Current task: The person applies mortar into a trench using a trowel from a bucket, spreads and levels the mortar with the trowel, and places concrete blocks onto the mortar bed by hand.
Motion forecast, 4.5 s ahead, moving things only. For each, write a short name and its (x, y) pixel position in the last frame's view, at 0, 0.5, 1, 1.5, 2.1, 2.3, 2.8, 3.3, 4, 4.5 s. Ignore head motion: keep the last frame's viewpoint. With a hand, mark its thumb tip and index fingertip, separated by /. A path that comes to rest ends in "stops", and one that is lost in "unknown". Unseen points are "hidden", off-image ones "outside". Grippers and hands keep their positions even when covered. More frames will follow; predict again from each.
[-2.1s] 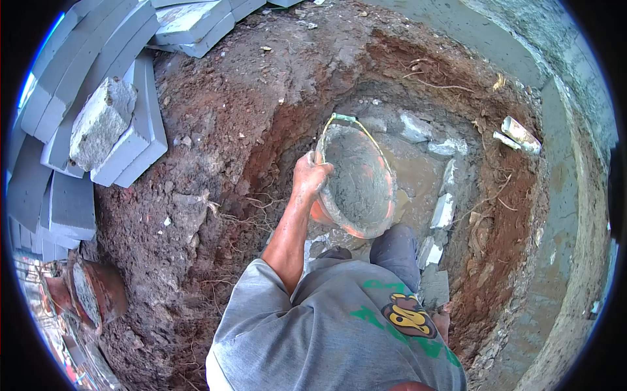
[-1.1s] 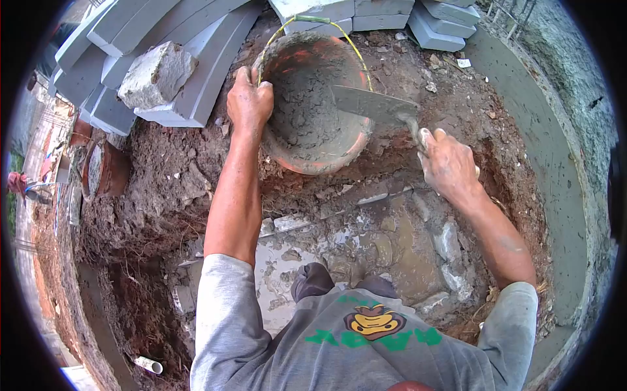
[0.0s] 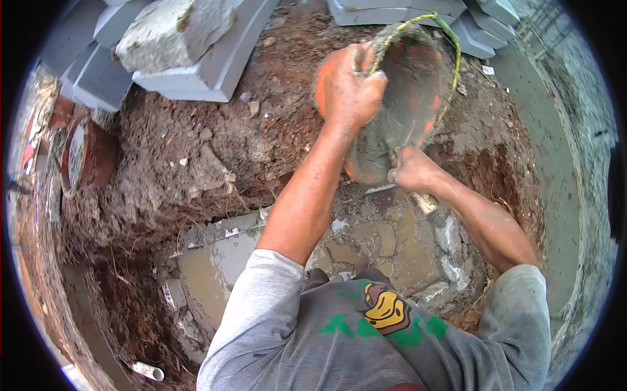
orange mortar bucket with yellow handle: (392, 103) (350, 93) (342, 94) (352, 101) (385, 158) (321, 243) (275, 307) (282, 284) (262, 269) (274, 279)
steel trowel with pale handle: (394, 156) (372, 143) (368, 134) (386, 127) (481, 200) (460, 221) (315, 244) (277, 216) (277, 213) (289, 210)
left hand: (382, 72)/(369, 70) (347, 66)/(341, 55) (354, 63)/(334, 60) (327, 57)/(305, 57) (332, 128)/(315, 122) (263, 262)/(249, 257) (276, 325)/(270, 327) (286, 301)/(282, 304) (267, 285)/(264, 288) (277, 294)/(274, 297)
right hand: (400, 176)/(404, 176) (356, 148)/(363, 133) (366, 138)/(368, 133) (403, 147)/(404, 143) (499, 242)/(493, 229) (485, 260)/(482, 245) (329, 253)/(335, 250) (285, 220)/(284, 214) (286, 220)/(291, 213) (297, 214)/(306, 210)

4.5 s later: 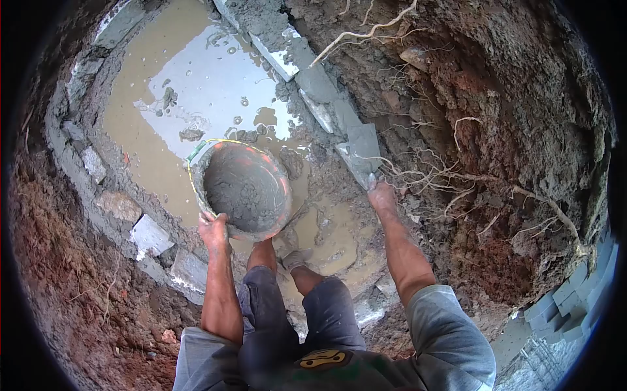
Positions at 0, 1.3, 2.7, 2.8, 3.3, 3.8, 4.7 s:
orange mortar bucket with yellow handle: (243, 191) hidden (561, 358) (562, 358) (559, 359) (562, 354) hidden
steel trowel with pale handle: (366, 158) (517, 388) (569, 333) (570, 319) (543, 348) (540, 355) hidden
right hand: (370, 179)/(376, 187) outside (555, 341)/(556, 337) (551, 332)/(553, 327) (521, 367)/(521, 359) (528, 370)/(521, 373) unknown

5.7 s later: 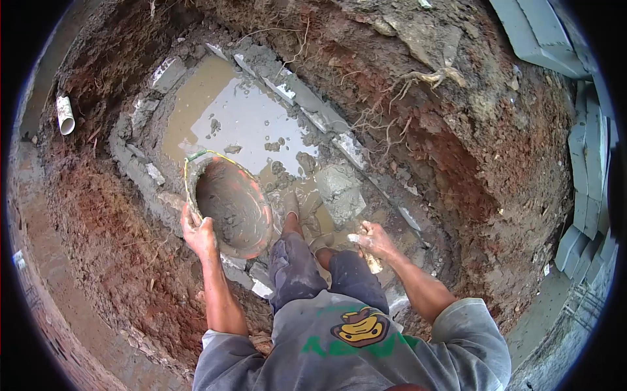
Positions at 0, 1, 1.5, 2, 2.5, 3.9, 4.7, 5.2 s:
orange mortar bucket with yellow handle: (229, 206) (267, 121) (277, 127) (282, 126) (276, 124) (263, 141) (267, 162) (261, 156)
steel trowel with pale handle: (348, 207) (332, 114) (328, 114) (354, 148) (292, 97) (314, 131) (357, 157) (331, 129)
left hand: (207, 220)/(189, 204) (256, 133)/(246, 129) (270, 131)/(260, 125) (276, 133)/(264, 126) (269, 131)/(260, 124) (249, 152)/(241, 152) (251, 175)/(242, 175) (247, 169)/(238, 168)
right hand: (349, 238)/(354, 233) (334, 133)/(341, 131) (334, 123)/(338, 133) (355, 158)/(354, 168) (292, 105)/(291, 112) (312, 140)/(321, 136) (357, 173)/(361, 176) (333, 133)/(329, 140)

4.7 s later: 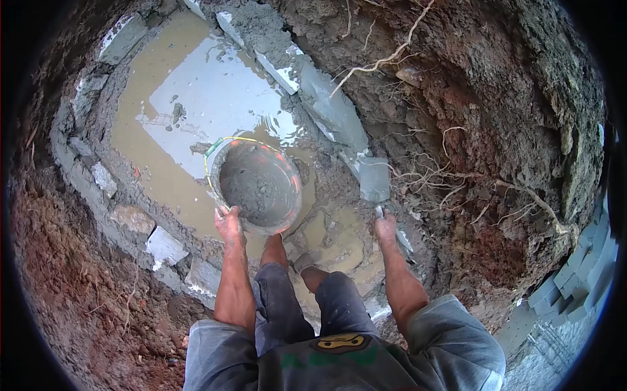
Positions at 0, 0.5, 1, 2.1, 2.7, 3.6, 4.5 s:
orange mortar bucket with yellow handle: (257, 186) (250, 180) (237, 186) (280, 235) outside (570, 336) (573, 337)
steel trowel with pale handle: (375, 188) (357, 156) (370, 147) (398, 202) (455, 316) (555, 347) (587, 290)
left hand: (236, 207)/(221, 201) (232, 204)/(216, 197) (221, 212)/(210, 205) (246, 267)/(216, 247) outside unknown
right hand: (375, 211)/(376, 210) (360, 163)/(352, 169) (370, 172)/(382, 161) (397, 222)/(403, 219) (448, 342)/(458, 326) (525, 365)/(530, 360) (569, 302)/(571, 296)

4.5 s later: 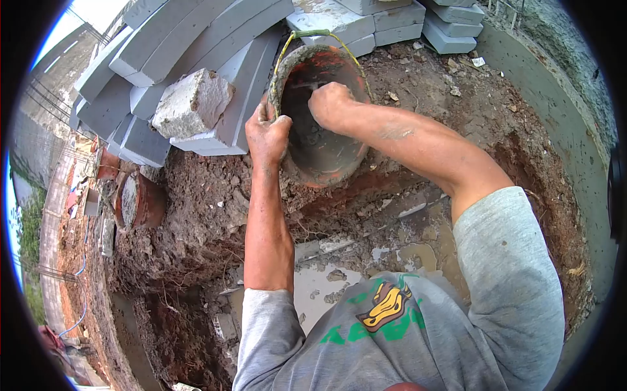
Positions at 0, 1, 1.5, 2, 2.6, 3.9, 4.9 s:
orange mortar bucket with yellow handle: (321, 115) (316, 124) (316, 127) (316, 128) (303, 137) (302, 142) (300, 163)
steel trowel with pale handle: (312, 89) (318, 118) (326, 112) (339, 99) (334, 140) (288, 168) (344, 185)
left hand: (282, 117)/(278, 112) (285, 136)/(280, 127) (286, 139)/(281, 131) (292, 142)/(286, 131) (278, 164)/(269, 149) (258, 170)/(252, 159) (257, 132)/(254, 124)
right hand: (331, 116)/(330, 112) (335, 154)/(335, 145) (347, 139)/(346, 134) (350, 118)/(352, 110) (355, 162)/(359, 162) (276, 192)/(283, 199) (343, 196)/(347, 194)

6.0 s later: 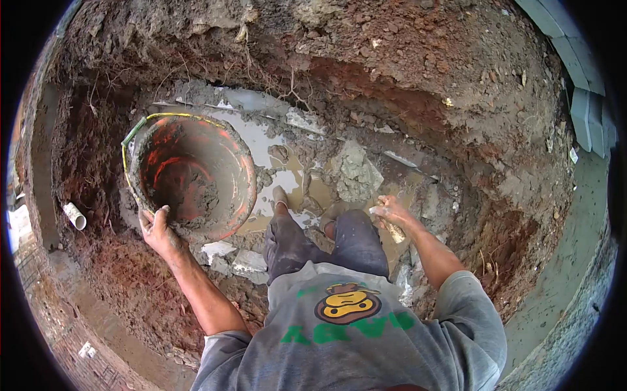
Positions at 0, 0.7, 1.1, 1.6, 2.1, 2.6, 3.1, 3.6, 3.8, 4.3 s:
orange mortar bucket with yellow handle: (193, 178) (311, 161) (300, 157) (302, 158) (303, 158) (298, 156) (302, 158) (299, 163) stops
steel trowel with pale handle: (364, 186) (345, 133) (347, 134) (351, 130) (355, 134) (314, 128) (359, 135) (343, 136) (353, 145) (346, 143)
left hand: (162, 208)/(147, 198) (296, 171)/(291, 172) (295, 160)/(289, 159) (298, 164)/(290, 161) (300, 164)/(294, 161) (296, 162)/(290, 158) (298, 164)/(292, 161) (291, 177)/(283, 171) (298, 168)/(291, 165) (290, 173)/(281, 171)
right hand: (372, 212)/(376, 204) (355, 142)/(358, 139) (356, 143)/(360, 138) (353, 138)/(358, 133) (361, 154)/(367, 153) (321, 140)/(331, 141) (365, 151)/(375, 150) (349, 155)/(354, 149) (361, 162)/(368, 158) (355, 156)/(360, 149)

